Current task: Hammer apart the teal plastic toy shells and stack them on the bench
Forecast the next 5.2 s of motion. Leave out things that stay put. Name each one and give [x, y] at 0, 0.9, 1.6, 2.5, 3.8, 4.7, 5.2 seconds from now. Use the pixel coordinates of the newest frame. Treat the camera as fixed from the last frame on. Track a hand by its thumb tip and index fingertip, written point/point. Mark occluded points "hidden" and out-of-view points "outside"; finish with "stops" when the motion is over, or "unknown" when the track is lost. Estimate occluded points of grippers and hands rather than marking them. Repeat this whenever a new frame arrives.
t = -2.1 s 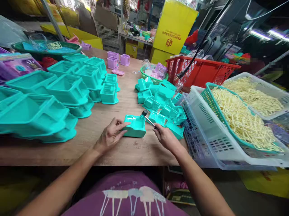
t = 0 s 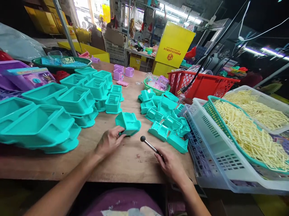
small black-handled hammer: [156, 151] [145, 147] [168, 143] stops
assembled teal toy shell: [128, 123] [105, 117] [104, 115] stops
teal toy shell half: [154, 116] [154, 116] [154, 116] [134, 114] [135, 126] [130, 124] [127, 122]
teal toy shell half: [177, 143] [177, 143] [177, 143] [177, 143] [150, 146] [146, 134] [142, 145]
teal toy shell half: [158, 131] [158, 131] [157, 124] [152, 125] [150, 121] stops
left hand: [125, 133]/[126, 133] [107, 123]/[99, 112] [138, 120]/[138, 115] [133, 107]/[131, 103] [139, 132]/[133, 114] [130, 126]/[127, 111] [126, 123]/[124, 110]
right hand: [157, 154]/[152, 150] [148, 143]/[146, 138] [157, 131]/[160, 125] [155, 131]/[156, 127] [150, 157]/[150, 157] [155, 131]/[156, 132] [138, 173]/[138, 161]

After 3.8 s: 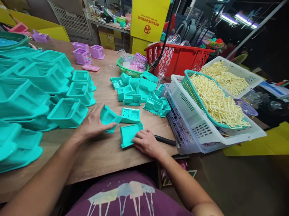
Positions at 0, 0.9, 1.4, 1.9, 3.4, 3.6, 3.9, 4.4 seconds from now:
teal toy shell half: [110, 118] [101, 118] [97, 116] hidden [103, 122] [103, 122] [107, 123] [108, 123]
teal toy shell half: [131, 134] [126, 124] [122, 136] [119, 137] [124, 121] [124, 121] [122, 121] [120, 121]
left hand: [116, 124]/[106, 104] [100, 120]/[97, 103] [94, 117]/[92, 102] unknown
right hand: [132, 145]/[134, 144] [135, 118]/[136, 119] [121, 163]/[121, 152] [119, 153]/[119, 124] [118, 138]/[132, 104] [117, 138]/[132, 105] [116, 138]/[129, 105] [115, 139]/[128, 106]

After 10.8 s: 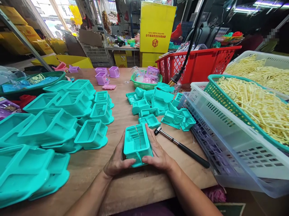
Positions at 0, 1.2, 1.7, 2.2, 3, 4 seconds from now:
teal toy shell half: [131, 145] [131, 145] [133, 142] [133, 140] [135, 138] [137, 140]
left hand: [135, 159]/[129, 129] [135, 160]/[133, 130] [136, 148]/[135, 129] [135, 142]/[134, 130] [143, 153]/[133, 129] [140, 147]/[139, 130]
right hand: [142, 162]/[145, 125] [145, 161]/[146, 125] [145, 145]/[147, 123] unknown

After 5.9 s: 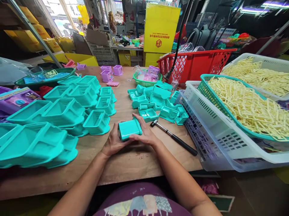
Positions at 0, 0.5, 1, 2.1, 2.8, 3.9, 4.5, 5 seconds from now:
small black-handled hammer: [172, 136] [166, 132] [161, 147] [154, 127] [171, 141] [176, 145] stops
teal toy shell half: [130, 129] [131, 129] [134, 130] [135, 130] [138, 131] [125, 145] [106, 118] [98, 78]
teal toy shell half: [131, 134] [134, 133] [134, 135] [137, 135] [138, 136] [131, 139] [113, 113] [104, 77]
left hand: [132, 137]/[126, 121] [126, 131]/[127, 120] [127, 125]/[127, 121] [128, 125]/[125, 119] [137, 119]/[131, 110] [121, 145]/[118, 125] [113, 122]/[102, 110] [108, 83]/[103, 83]
right hand: [128, 137]/[132, 115] [156, 134]/[157, 123] [166, 152]/[161, 148] [155, 129]/[151, 130] [172, 148]/[166, 146] [134, 152]/[142, 133] [127, 108]/[126, 106] [109, 78]/[106, 81]

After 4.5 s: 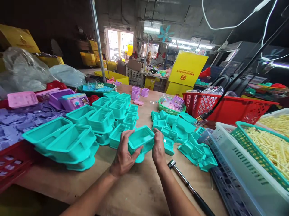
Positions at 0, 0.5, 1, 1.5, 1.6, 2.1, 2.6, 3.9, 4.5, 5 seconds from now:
teal toy shell half: [141, 142] [136, 101] [137, 101] [139, 103] stops
teal toy shell half: [141, 135] [139, 99] [139, 102] stops
teal toy shell half: [168, 146] [168, 146] [168, 146] [156, 147] [153, 151] [160, 155] [157, 151] [165, 144] [158, 147] [168, 143]
teal toy shell half: [169, 134] [169, 134] [169, 134] [169, 134] [169, 134] [171, 136] [146, 144] [146, 153] [150, 145] [146, 138]
left hand: [141, 145]/[136, 130] [140, 104]/[136, 103] [138, 107]/[135, 102] [140, 102]/[136, 101] [147, 104]/[142, 102] [180, 125]/[174, 122] [136, 148]/[148, 136] [143, 138]/[153, 149] [156, 160]/[152, 137] [142, 136]/[146, 130]
right hand: [156, 135]/[153, 130] [143, 101]/[138, 102] [141, 111]/[142, 114] [159, 156]/[159, 151] [155, 160]/[155, 154] [176, 152]/[174, 151] [157, 163]/[162, 156] [166, 145]/[167, 132] [158, 150]/[155, 137] [171, 154]/[165, 141]

